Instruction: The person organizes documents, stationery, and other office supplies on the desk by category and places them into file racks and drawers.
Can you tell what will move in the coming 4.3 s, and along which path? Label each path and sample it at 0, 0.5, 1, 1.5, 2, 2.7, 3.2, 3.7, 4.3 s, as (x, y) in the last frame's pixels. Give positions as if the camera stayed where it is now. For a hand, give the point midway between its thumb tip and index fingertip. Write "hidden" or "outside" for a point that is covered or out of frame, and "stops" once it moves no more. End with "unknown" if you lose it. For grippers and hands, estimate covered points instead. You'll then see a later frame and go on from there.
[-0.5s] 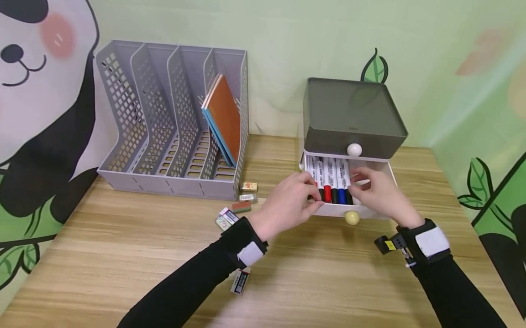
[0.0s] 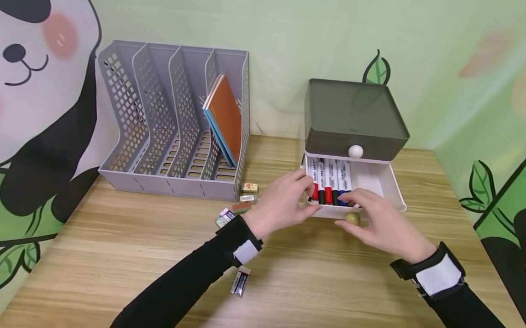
pale lilac drawer with yellow knob: (353, 190) (354, 191) (353, 183) (348, 175) (346, 168) stops
left hand: (307, 200) (302, 208) (308, 198) (309, 187) (308, 176) (299, 172) (297, 173) (298, 177) (298, 187)
right hand: (330, 207) (335, 211) (337, 199) (340, 188) (336, 173) (345, 176) (331, 184) (330, 183) (330, 194)

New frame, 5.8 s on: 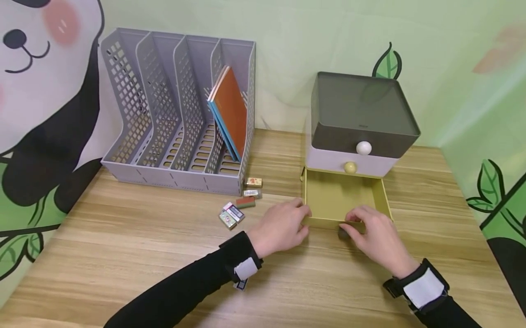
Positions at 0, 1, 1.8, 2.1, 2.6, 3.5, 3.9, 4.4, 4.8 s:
yellow-orange wrapped eraser: (254, 182) hidden hidden hidden (271, 204) (301, 205) (319, 199) (314, 203) (311, 204)
small white and gray eraser: (252, 193) hidden hidden (254, 230) (254, 234) stops
left hand: (302, 217) (273, 181) (261, 193) (255, 207) (272, 201) (303, 197) (299, 202) stops
right hand: (335, 219) (324, 213) (318, 216) (316, 218) (314, 210) (304, 197) (317, 187) (314, 187) (307, 195)

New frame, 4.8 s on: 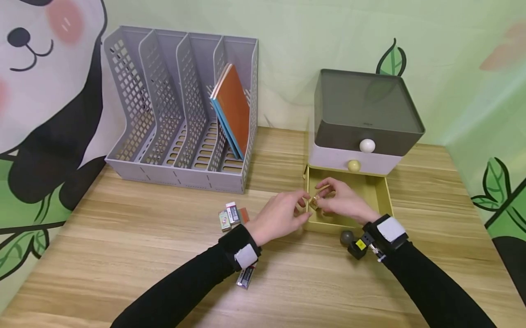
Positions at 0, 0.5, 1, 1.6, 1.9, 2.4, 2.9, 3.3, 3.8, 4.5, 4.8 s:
pale green patterned eraser: (224, 220) (224, 220) (224, 220) (224, 219) (224, 218) (225, 219) (234, 207) (260, 191) (293, 187) (320, 181) (321, 191)
left hand: (304, 203) (304, 203) (283, 194) (241, 202) (233, 212) (231, 212) (240, 200) (262, 187) (290, 184) (301, 187) (306, 204)
right hand: (310, 193) (312, 189) (312, 187) (280, 204) (268, 207) (268, 209) (275, 200) (289, 191) (296, 186) (314, 177) (314, 185)

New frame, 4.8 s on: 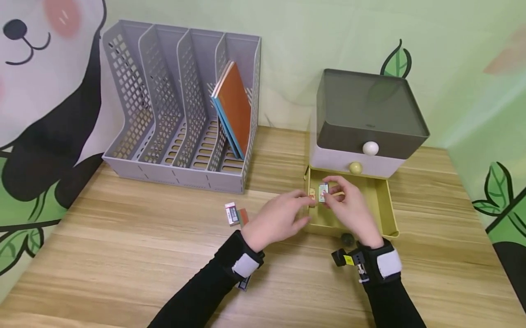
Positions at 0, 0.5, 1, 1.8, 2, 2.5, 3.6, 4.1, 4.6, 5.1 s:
white eraser with navy sleeve: (243, 283) (243, 283) (243, 283) (243, 283) (243, 283) (243, 283) (246, 280) (246, 279) (259, 255) (277, 227)
left hand: (307, 206) (304, 210) (297, 204) (272, 195) (267, 201) (258, 230) (248, 271) (250, 269) (262, 245) (277, 219)
right hand: (316, 186) (316, 191) (314, 188) (293, 192) (291, 194) (279, 211) (277, 232) (279, 232) (290, 225) (292, 217)

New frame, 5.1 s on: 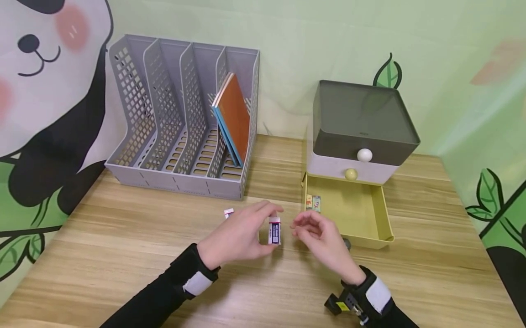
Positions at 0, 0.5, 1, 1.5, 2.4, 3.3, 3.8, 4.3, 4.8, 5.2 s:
white eraser with navy sleeve: (275, 231) (288, 218) (298, 216) (330, 204) stops
left hand: (275, 224) (287, 213) (295, 211) (305, 220) (304, 225) (281, 208) (250, 210) (239, 213) stops
right hand: (290, 221) (288, 211) (296, 208) (324, 196) (324, 195) (305, 206) (274, 218) (263, 221) (264, 223) (268, 221)

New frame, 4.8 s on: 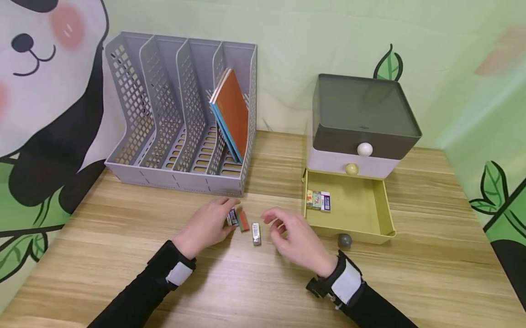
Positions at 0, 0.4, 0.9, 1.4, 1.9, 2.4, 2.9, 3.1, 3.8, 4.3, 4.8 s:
white eraser with navy sleeve: (232, 217) (232, 217) (237, 210) (262, 204) (287, 203) (302, 204) (322, 197) (331, 195) (338, 203) stops
left hand: (237, 211) (235, 209) (239, 204) (261, 199) (283, 198) (299, 198) (305, 207) (308, 218) (306, 222) (302, 217) (277, 202)
right hand: (264, 219) (268, 217) (276, 215) (291, 201) (294, 191) (297, 192) (315, 187) (323, 185) (333, 191) (330, 191) (312, 194)

